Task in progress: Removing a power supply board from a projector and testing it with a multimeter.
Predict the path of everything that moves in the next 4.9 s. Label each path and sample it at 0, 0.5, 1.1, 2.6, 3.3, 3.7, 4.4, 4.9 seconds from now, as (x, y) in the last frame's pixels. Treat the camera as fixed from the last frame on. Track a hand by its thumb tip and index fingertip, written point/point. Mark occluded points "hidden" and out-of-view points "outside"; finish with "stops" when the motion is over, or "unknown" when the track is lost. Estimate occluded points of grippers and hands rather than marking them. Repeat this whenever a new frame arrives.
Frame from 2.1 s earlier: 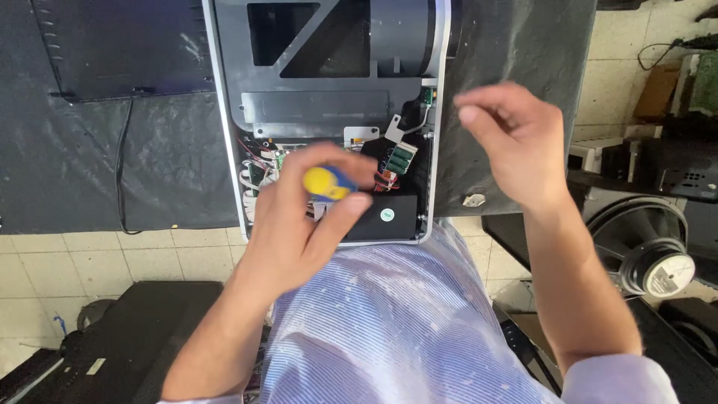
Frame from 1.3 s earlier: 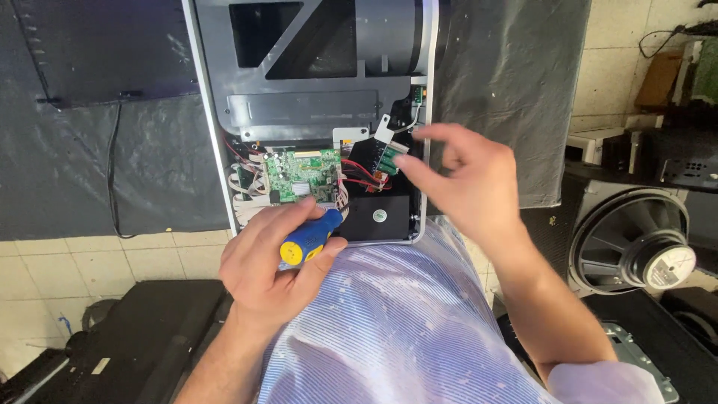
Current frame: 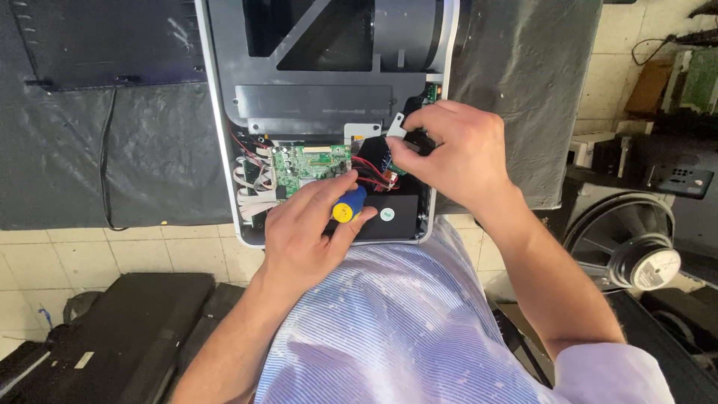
blue and yellow screwdriver: (350, 204) (351, 205) (378, 228) (390, 203) (389, 208) (393, 214) (387, 218) (384, 210)
left hand: (368, 210)/(356, 174) (370, 212)/(357, 175) (355, 226)/(395, 192) (370, 230)/(399, 186) (372, 239)/(377, 224) (376, 244)/(396, 219) (413, 247)/(357, 239) (369, 227)/(383, 191)
right hand: (397, 134)/(409, 127) (397, 134)/(409, 129) (408, 187)/(390, 188) (397, 201)/(412, 217) (383, 203)/(379, 189) (391, 201)/(376, 190) (387, 203)/(376, 190) (380, 201)/(375, 184)

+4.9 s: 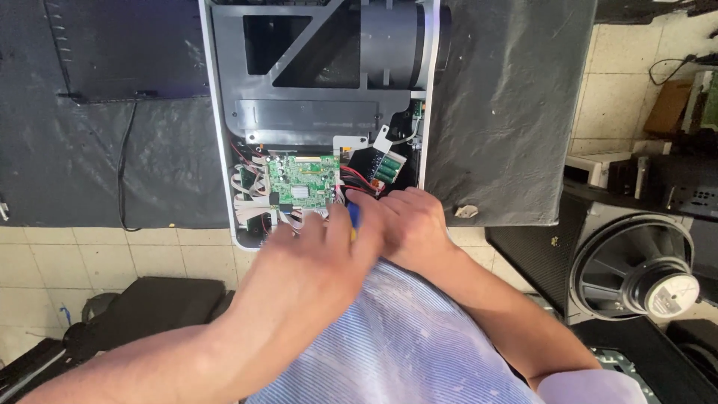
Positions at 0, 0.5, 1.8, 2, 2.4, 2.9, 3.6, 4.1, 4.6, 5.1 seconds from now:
left hand: (339, 233)/(352, 199) (334, 257)/(354, 234) (382, 246)/(326, 260) (331, 239)/(351, 213) (385, 250)/(323, 250) (381, 237)/(336, 249) (350, 209)/(354, 225) (342, 211)/(350, 225) (342, 213)/(343, 221) (322, 227)/(324, 241)
right hand: (359, 210)/(355, 194) (363, 211)/(353, 198) (365, 207)/(358, 206) (376, 214)/(357, 205) (364, 208)/(358, 206) (372, 213)/(361, 210) (367, 208)/(386, 225) (373, 207)/(390, 225) (367, 209)/(389, 226) (406, 186)/(390, 182)

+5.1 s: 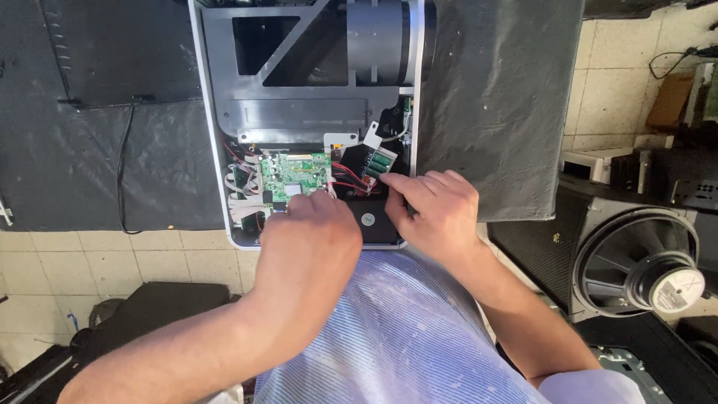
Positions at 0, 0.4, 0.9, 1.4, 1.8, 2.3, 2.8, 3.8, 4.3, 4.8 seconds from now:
blue and yellow screwdriver: hidden (337, 217) (183, 244) (172, 240) (138, 216) (133, 173) stops
blue power supply board with yellow transformer: (377, 163) (377, 163) (377, 163) (377, 163) (377, 163) (377, 163) (367, 163) (367, 164) (365, 167) (358, 170)
left hand: (318, 223)/(321, 237) (289, 252)/(302, 263) (184, 247)/(169, 242) (169, 245)/(159, 241) (133, 220)/(126, 216) (133, 172)/(121, 169) stops
right hand: (401, 182)/(385, 178) (352, 213)/(364, 186) (270, 158)/(300, 170) (86, 99)/(77, 112) (22, 93)/(6, 98) (341, 141)/(339, 96) (352, 212)/(367, 132) (353, 196)/(370, 126) (351, 195)/(369, 127) (346, 200)/(365, 129)

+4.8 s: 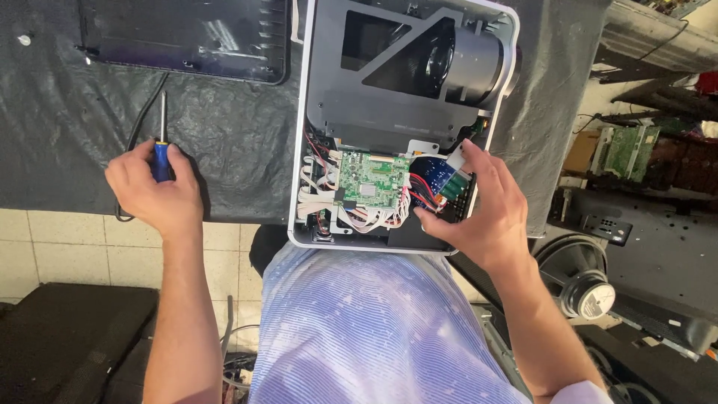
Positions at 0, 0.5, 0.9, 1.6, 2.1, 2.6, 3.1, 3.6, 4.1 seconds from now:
blue power supply board with yellow transformer: (443, 180) (448, 172) (441, 171) (459, 183) (462, 174) (464, 171) (461, 173) (460, 177) (458, 179)
left hand: (166, 147)/(152, 142) (167, 147)/(153, 142) (168, 145)/(154, 141) (447, 179)/(431, 152) (450, 165)/(446, 168) (427, 176)/(427, 171) (412, 161)/(410, 155) (415, 152)/(414, 155) (413, 151)/(411, 158)
right hand: (420, 207)/(466, 144) (441, 195)/(478, 143) (423, 199)/(454, 166) (426, 197)/(462, 165) (433, 201)/(454, 169) (523, 169)/(486, 138) (542, 172)/(486, 152) (527, 186)/(492, 162) (522, 192)/(496, 164)

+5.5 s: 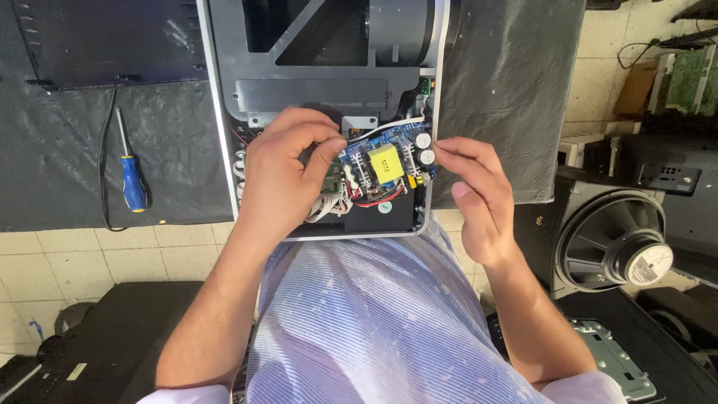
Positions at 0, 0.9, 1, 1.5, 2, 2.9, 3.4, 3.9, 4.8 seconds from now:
blue power supply board with yellow transformer: (387, 164) (389, 165) (388, 166) (387, 165) (388, 172) (388, 175) (392, 192) (391, 219) (382, 213)
left hand: (342, 134)/(343, 142) (343, 140)/(346, 145) (343, 142)/(345, 147) (344, 134)/(347, 141) (348, 134)/(348, 143) (349, 139)/(349, 145) (355, 153)/(356, 156) (359, 182)/(361, 174) (340, 171)/(340, 167)
right hand: (462, 182)/(436, 150) (461, 184)/(439, 153) (461, 184)/(438, 153) (466, 186)/(439, 158) (473, 193)/(442, 168) (473, 197)/(441, 171) (426, 220)/(442, 201) (417, 260)/(433, 248) (411, 252)/(430, 243)

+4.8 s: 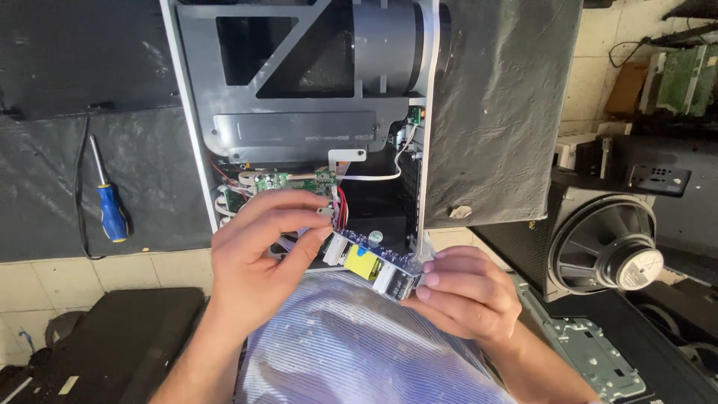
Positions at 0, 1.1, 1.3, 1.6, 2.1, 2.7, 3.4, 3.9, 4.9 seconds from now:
blue power supply board with yellow transformer: (370, 264) (385, 199) (385, 200) (383, 205) (382, 210) (386, 204) stops
left hand: (325, 224)/(325, 220) (352, 211)/(343, 170) (350, 212)/(342, 171) (347, 217)/(340, 172) (348, 222)/(340, 176) (355, 217)/(339, 168) (356, 211)/(342, 176) (352, 213)/(343, 169) (353, 225)/(342, 155)
right hand: (401, 298)/(420, 293) (441, 199)/(437, 193) (455, 205)/(445, 193) (456, 211)/(454, 193) (453, 217)/(454, 199) (441, 213)/(454, 188) (441, 211)/(454, 188) (440, 223)/(458, 196) (441, 210)/(459, 189)

